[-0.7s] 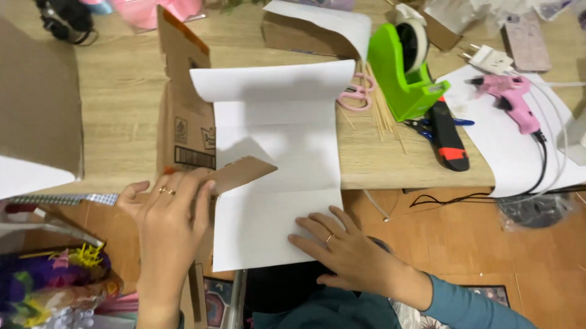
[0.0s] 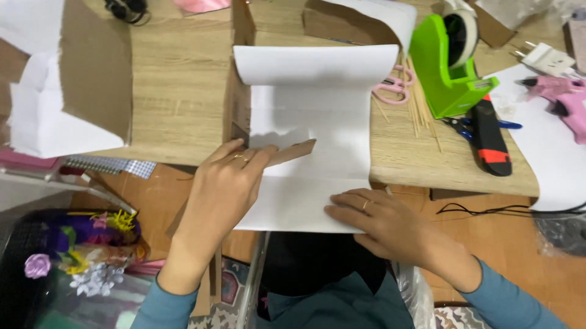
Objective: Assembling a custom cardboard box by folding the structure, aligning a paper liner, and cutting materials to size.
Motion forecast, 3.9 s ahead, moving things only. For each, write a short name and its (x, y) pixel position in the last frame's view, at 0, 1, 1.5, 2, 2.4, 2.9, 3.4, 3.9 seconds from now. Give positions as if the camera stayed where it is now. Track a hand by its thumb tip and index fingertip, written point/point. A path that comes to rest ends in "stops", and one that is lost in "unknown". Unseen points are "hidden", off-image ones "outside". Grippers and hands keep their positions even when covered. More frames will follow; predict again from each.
cardboard box blank lined with white paper: (293, 133) (281, 125) (272, 145) (279, 162) (277, 138) (262, 125) (269, 124) (271, 124)
left hand: (249, 161)/(273, 150) (272, 171)/(277, 165) (260, 212)/(279, 206) (279, 227)/(288, 220) (267, 211)/(283, 205) (192, 199)/(207, 191) (199, 220)/(207, 206) (202, 215)/(219, 202)
right hand: (356, 232)/(329, 209) (357, 165)/(334, 164) (313, 199)/(306, 196) (314, 217)/(308, 217) (312, 204)/(305, 202) (333, 199)/(313, 182) (346, 198)/(323, 185) (344, 202)/(323, 185)

